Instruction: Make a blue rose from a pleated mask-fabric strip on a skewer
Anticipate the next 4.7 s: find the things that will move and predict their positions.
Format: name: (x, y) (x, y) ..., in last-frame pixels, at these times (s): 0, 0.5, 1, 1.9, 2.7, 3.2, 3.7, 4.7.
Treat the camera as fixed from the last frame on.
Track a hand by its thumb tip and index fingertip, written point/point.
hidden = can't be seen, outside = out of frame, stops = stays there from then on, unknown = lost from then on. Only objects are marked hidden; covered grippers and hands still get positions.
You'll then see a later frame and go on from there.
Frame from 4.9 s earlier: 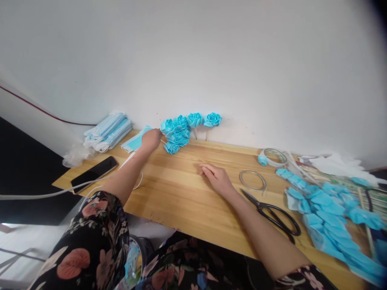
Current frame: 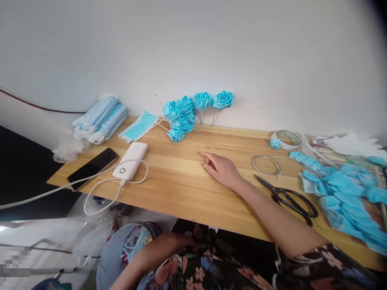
blue fabric rose on a skewer: (171, 110) (171, 110) (171, 110) (174, 128) (169, 103) (151, 94) (156, 96) (193, 92)
right hand: (205, 164)/(200, 155) (206, 164)/(201, 155) (199, 124)/(195, 132) (194, 117)/(193, 112) (187, 113)/(179, 95) (183, 108)/(177, 97) (182, 106)/(179, 91) (195, 102)/(201, 73)

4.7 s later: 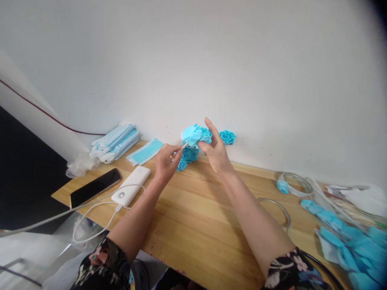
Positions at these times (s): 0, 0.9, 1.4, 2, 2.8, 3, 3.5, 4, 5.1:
blue fabric rose on a skewer: (196, 135) (190, 142) (186, 140) (189, 144) (192, 143) (194, 145) (190, 150) stops
left hand: (181, 150)/(184, 150) (183, 150)/(182, 159) (182, 149)/(181, 157) (183, 150)/(181, 163) (186, 153)/(188, 156) (189, 158)/(192, 156) (190, 158)/(189, 161) (187, 156)/(187, 157) (183, 153)/(182, 160)
right hand: (198, 141)/(206, 118) (196, 153)/(196, 124) (197, 143)/(196, 144) (199, 144)/(199, 148) (191, 162)/(202, 118) (188, 160)/(201, 119) (189, 167)/(198, 119) (185, 173)/(194, 120) (185, 167)/(192, 123)

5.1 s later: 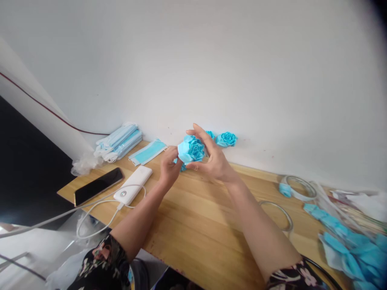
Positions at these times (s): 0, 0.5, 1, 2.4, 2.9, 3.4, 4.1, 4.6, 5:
blue fabric rose on a skewer: (191, 150) (191, 150) (183, 146) (188, 143) (187, 143) (188, 146) (178, 160) (191, 147) (201, 139)
left hand: (184, 154)/(183, 161) (183, 154)/(183, 161) (177, 152)/(177, 157) (186, 152)/(184, 155) (185, 152)/(184, 154) (179, 147)/(178, 152) (175, 145)/(173, 149) (176, 147)/(181, 142) (187, 152)/(184, 151)
right hand: (185, 168)/(193, 124) (186, 162)/(188, 129) (200, 146)/(197, 148) (198, 146)/(197, 149) (196, 147)/(195, 149) (200, 142)/(198, 138) (180, 176)/(177, 135) (181, 156)/(201, 120) (193, 146)/(225, 111)

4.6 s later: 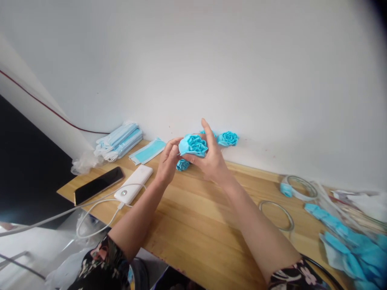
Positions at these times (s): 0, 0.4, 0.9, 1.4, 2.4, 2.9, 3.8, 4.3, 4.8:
blue fabric rose on a skewer: (193, 146) (203, 138) (202, 139) (193, 146) (198, 146) (196, 146) (194, 150) (194, 148) (194, 146)
left hand: (178, 146)/(183, 141) (188, 151)/(185, 150) (192, 153)/(189, 157) (192, 158)/(188, 159) (193, 157)/(193, 161) (184, 149)/(182, 154) (192, 161)/(193, 159) (188, 157)/(189, 165) (184, 151)/(187, 164)
right hand: (183, 155)/(203, 119) (195, 145)/(227, 110) (192, 151)/(226, 111) (183, 156)/(208, 117) (198, 153)/(206, 116) (195, 151)/(198, 124) (188, 170)/(201, 116) (195, 168)/(201, 118) (207, 146)/(203, 119)

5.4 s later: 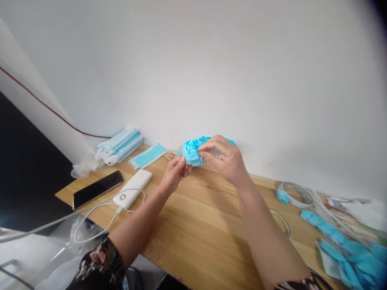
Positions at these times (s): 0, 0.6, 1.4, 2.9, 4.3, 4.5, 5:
blue fabric rose on a skewer: (193, 152) (171, 139) (156, 133) (172, 138) (150, 126) (159, 128) (175, 146)
left hand: (185, 156)/(186, 169) (174, 151)/(174, 157) (160, 143)/(162, 141) (169, 146)/(172, 147) (154, 139)/(157, 139) (160, 138)/(162, 140) (170, 149)/(174, 149)
right hand: (201, 152)/(199, 152) (204, 154)/(210, 119) (237, 132)/(232, 116) (224, 136)/(220, 127) (204, 150)/(198, 142) (201, 154)/(194, 148) (211, 148)/(203, 142)

